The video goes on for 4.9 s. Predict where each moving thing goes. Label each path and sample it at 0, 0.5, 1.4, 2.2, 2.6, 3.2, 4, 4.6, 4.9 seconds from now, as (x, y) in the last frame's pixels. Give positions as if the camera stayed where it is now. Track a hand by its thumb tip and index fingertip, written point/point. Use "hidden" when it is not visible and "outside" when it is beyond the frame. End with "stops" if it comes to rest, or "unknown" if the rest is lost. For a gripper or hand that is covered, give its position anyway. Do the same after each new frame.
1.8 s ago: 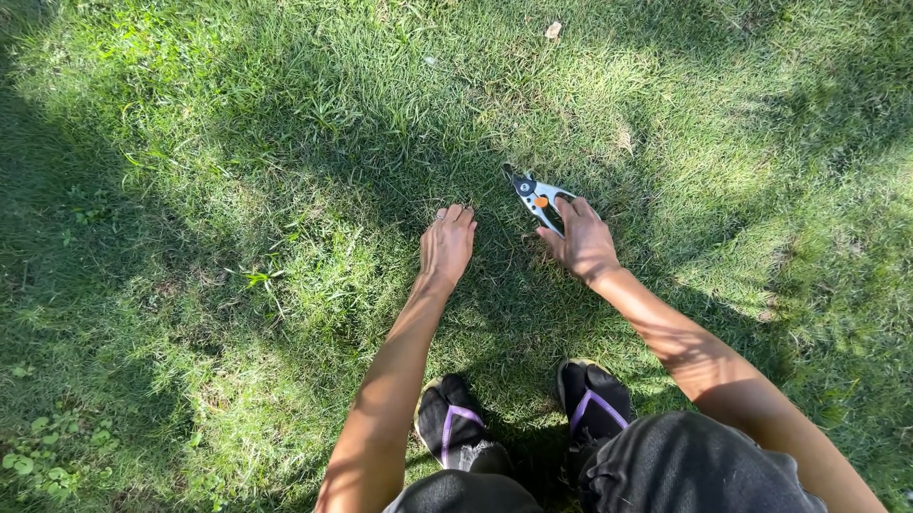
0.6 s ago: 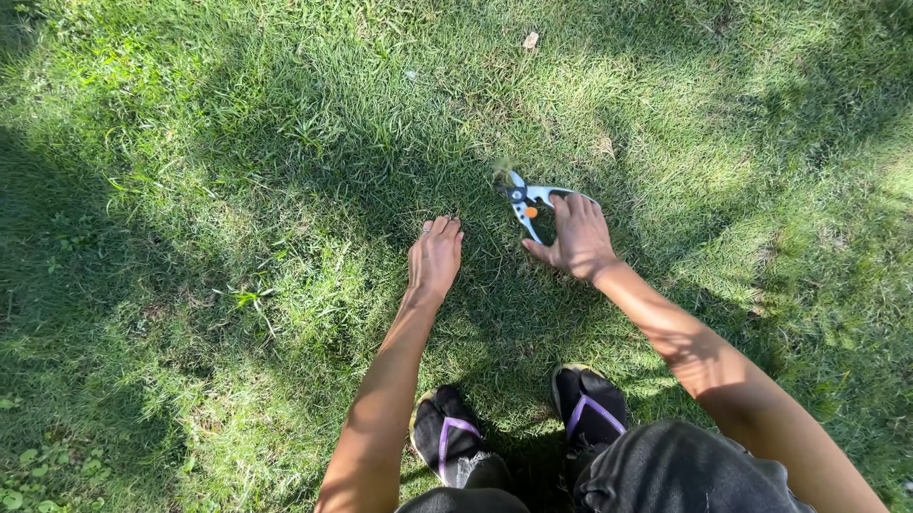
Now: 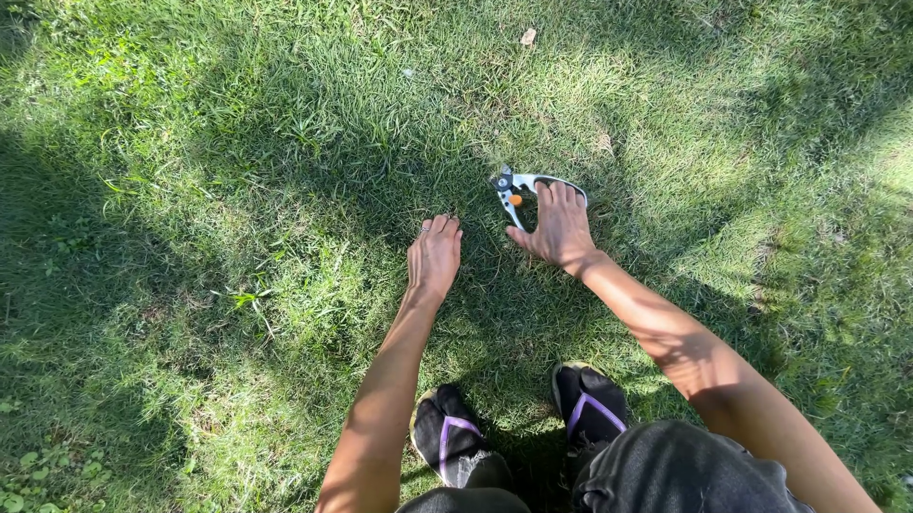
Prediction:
white pruning shears with orange lock: (519, 192) (514, 190) (509, 209) (522, 208) (506, 192) (505, 188) (533, 218) (532, 265) (549, 304)
left hand: (455, 230)/(452, 221) (455, 230)/(452, 222) (452, 229)/(451, 222) (455, 231)/(451, 222) (454, 231)/(451, 224) (453, 231)/(452, 223) (452, 231)/(453, 223) (470, 222)/(463, 210) (492, 245)/(501, 231)
right hand: (506, 227)/(543, 180) (505, 225)/(538, 180) (502, 246)/(533, 200) (511, 245)/(548, 201) (497, 225)/(529, 188) (503, 218)/(525, 187) (520, 258)/(556, 212) (536, 299)/(553, 256) (544, 345)/(575, 284)

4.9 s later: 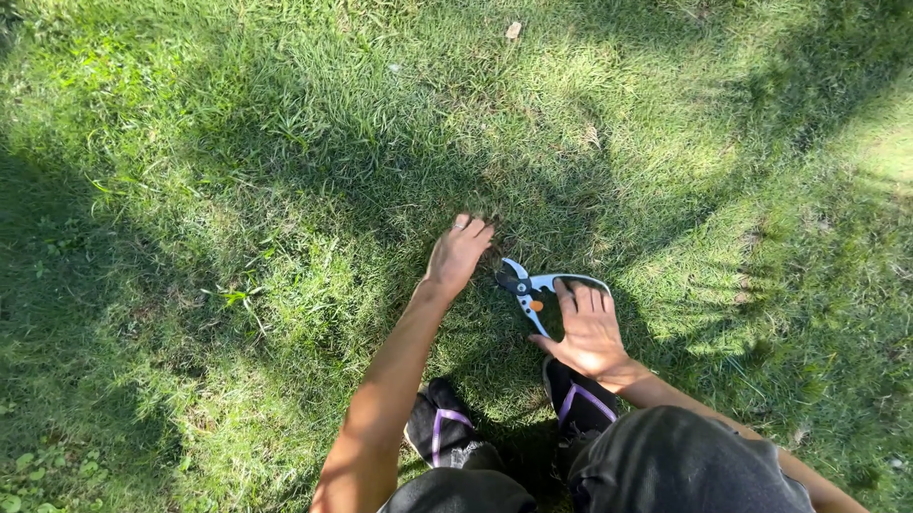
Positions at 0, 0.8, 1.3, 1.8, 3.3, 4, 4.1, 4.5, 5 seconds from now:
white pruning shears with orange lock: (538, 296) (540, 287) (539, 288) (540, 283) (522, 273) (497, 250) (499, 248) (538, 255) (528, 280)
left hand: (481, 239)/(490, 225) (496, 253)/(509, 230) (477, 234)/(486, 230) (414, 203)/(402, 195) (458, 234)/(459, 231) (465, 234)/(463, 234) (454, 229)/(455, 233) (436, 232)/(429, 211) (423, 237)/(429, 238)
right hand: (533, 338)/(563, 277) (541, 340)/(564, 279) (538, 341)/(563, 276) (536, 337)/(564, 280) (527, 321)/(544, 261) (509, 286)/(518, 242) (514, 285)/(519, 244) (536, 305)/(561, 252) (534, 330)/(550, 268)

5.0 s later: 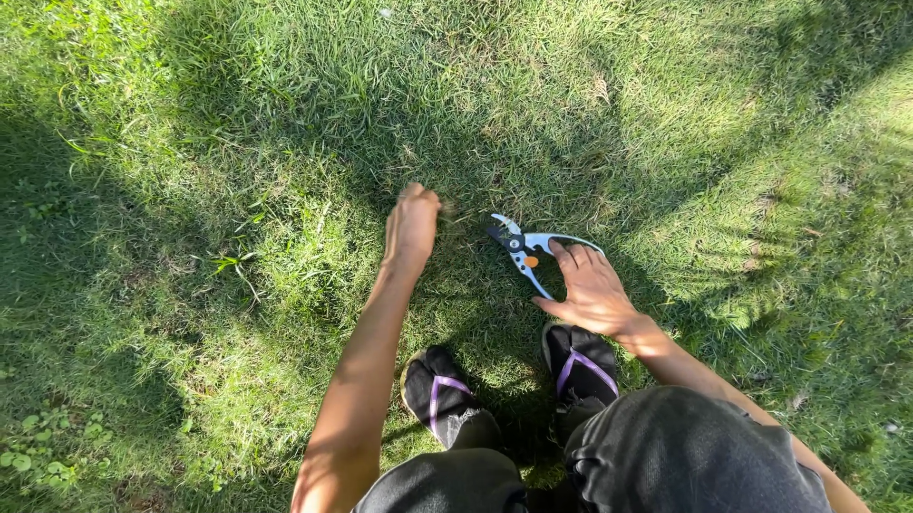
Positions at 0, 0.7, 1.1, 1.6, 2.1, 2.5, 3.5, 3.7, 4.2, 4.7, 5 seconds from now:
white pruning shears with orange lock: (532, 254) (531, 250) (499, 246) (475, 240) (488, 245) (541, 230) (458, 241) (476, 245) (489, 250) (459, 242) (458, 243)
left hand: (422, 207)/(428, 209) (442, 235)/(451, 194) (434, 218)/(434, 222) (424, 228)/(436, 222) (378, 181)/(383, 180) (446, 238)/(446, 214) (408, 202)/(408, 208) (397, 204)/(391, 193) (417, 222)/(420, 223) stops
right hand: (537, 305)/(555, 241) (532, 301)/(555, 235) (509, 296)/(522, 229) (485, 286)/(495, 224) (502, 289)/(510, 232) (535, 281)/(570, 230) (471, 281)/(477, 232) (482, 292)/(499, 236) (499, 294)/(507, 233) (471, 284)/(476, 222) (473, 280)/(475, 228)

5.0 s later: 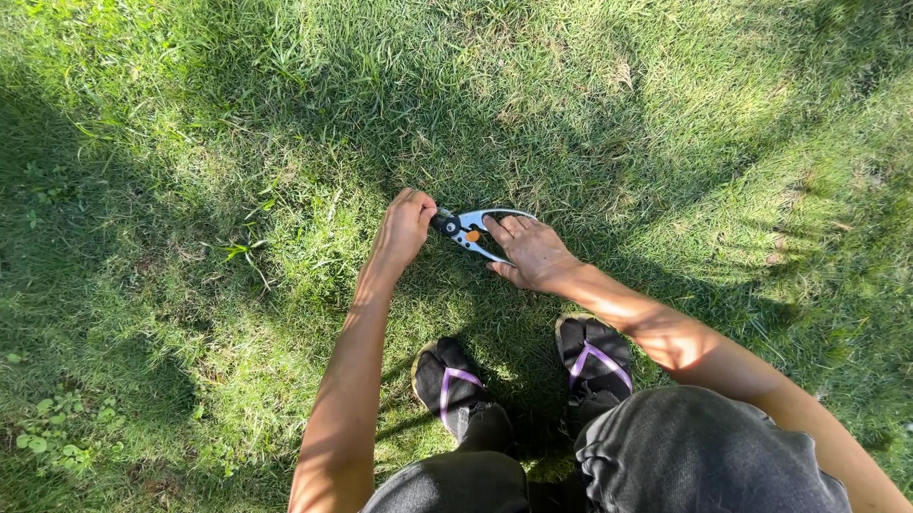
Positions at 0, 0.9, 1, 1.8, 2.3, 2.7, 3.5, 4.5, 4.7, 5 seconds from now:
white pruning shears with orange lock: (472, 232) (496, 238) (508, 236) (462, 231) (471, 237) (569, 211) (605, 222) (562, 211) (565, 207) (548, 197)
left hand: (432, 212)/(432, 216) (424, 231)/(406, 201) (438, 228)/(427, 202) (420, 211)/(423, 217) (422, 211)/(423, 204) (408, 206)/(409, 203) (530, 188)/(559, 154) (514, 164)/(512, 152) (513, 163)/(509, 152) (525, 130)/(510, 143)
right hand: (488, 270)/(490, 217) (503, 289)/(519, 225) (516, 285)/(529, 223) (476, 269)/(481, 207) (486, 276)/(492, 222) (563, 257)/(593, 201) (576, 278)/(649, 218) (556, 264)/(595, 201) (561, 257)/(597, 193) (541, 250)/(581, 180)

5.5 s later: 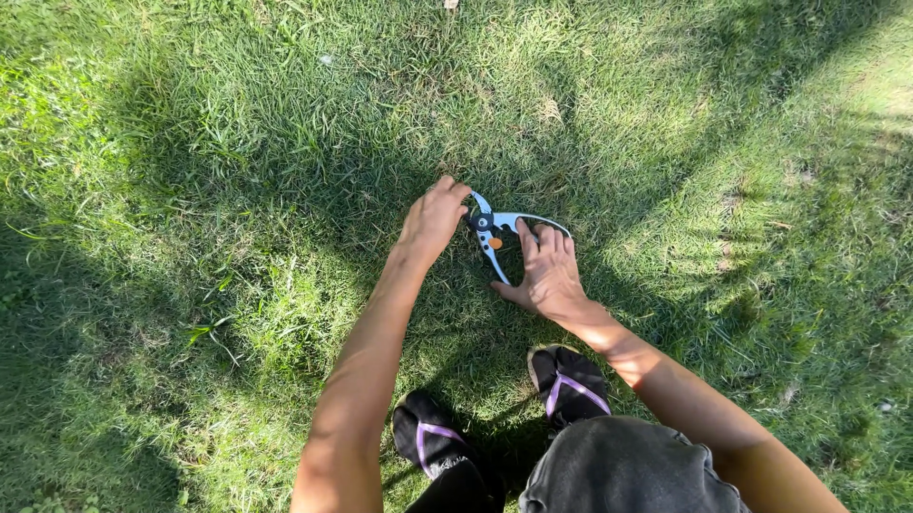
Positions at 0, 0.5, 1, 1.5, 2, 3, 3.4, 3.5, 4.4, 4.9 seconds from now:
white pruning shears with orange lock: (498, 235) (495, 226) (480, 218) (520, 215) (520, 227) (471, 223) (511, 224) (510, 225) (470, 192) (490, 220)
left hand: (461, 210)/(464, 195) (461, 198)/(460, 198) (454, 186)/(455, 189) (461, 181)/(452, 136) (458, 195)/(453, 186) (446, 168)/(445, 171) (453, 181)/(453, 154) (451, 175)/(452, 167) (448, 170)/(448, 169) (436, 167)/(410, 133)
right hand: (496, 293)/(525, 219) (506, 271)/(516, 215) (490, 263)/(500, 208) (515, 268)/(547, 207) (518, 282)/(543, 216) (486, 268)/(489, 214) (509, 278)/(533, 215) (509, 276)/(532, 212) (482, 233)/(487, 188) (493, 269)/(514, 210)

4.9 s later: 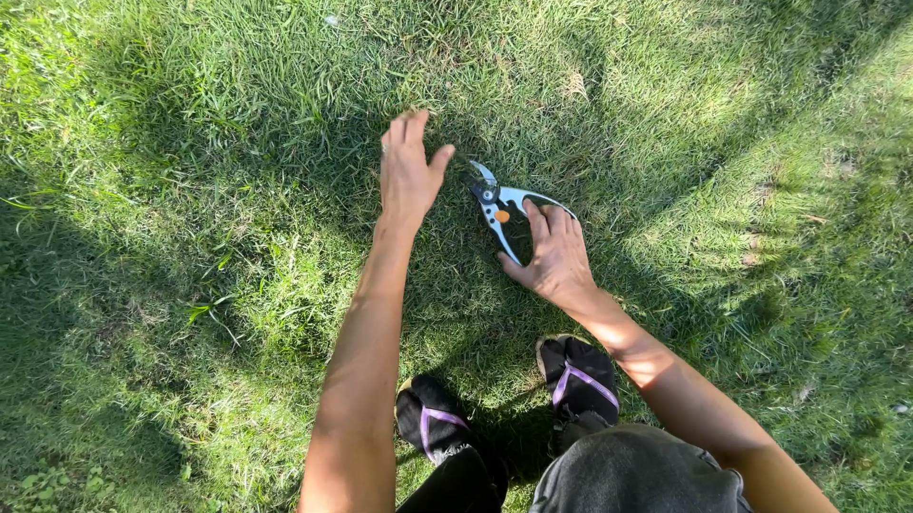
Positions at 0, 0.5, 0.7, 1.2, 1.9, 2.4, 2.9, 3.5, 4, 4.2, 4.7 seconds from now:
white pruning shears with orange lock: (505, 209) (524, 227) (526, 229) (595, 232) (594, 252) (609, 263) (611, 287) (612, 292) (581, 257) (571, 252) (603, 250)
left hand: (451, 151)/(425, 113) (480, 180)/(462, 144) (498, 186)/(495, 152) (453, 169)/(460, 160) (489, 186)/(496, 187) (552, 235)/(558, 206) (535, 235)/(539, 211) (550, 230)/(546, 226) (550, 223)/(544, 220) (547, 223)/(541, 220) (534, 196)/(531, 189)
right hand: (506, 261)/(532, 200) (514, 292)/(558, 210) (519, 291)/(558, 218) (575, 288)/(617, 245) (573, 310)/(610, 259) (589, 322)/(630, 259) (597, 346)/(637, 279) (604, 351)/(639, 278) (578, 317)/(608, 245) (576, 306)/(596, 240) (597, 305)/(623, 255)

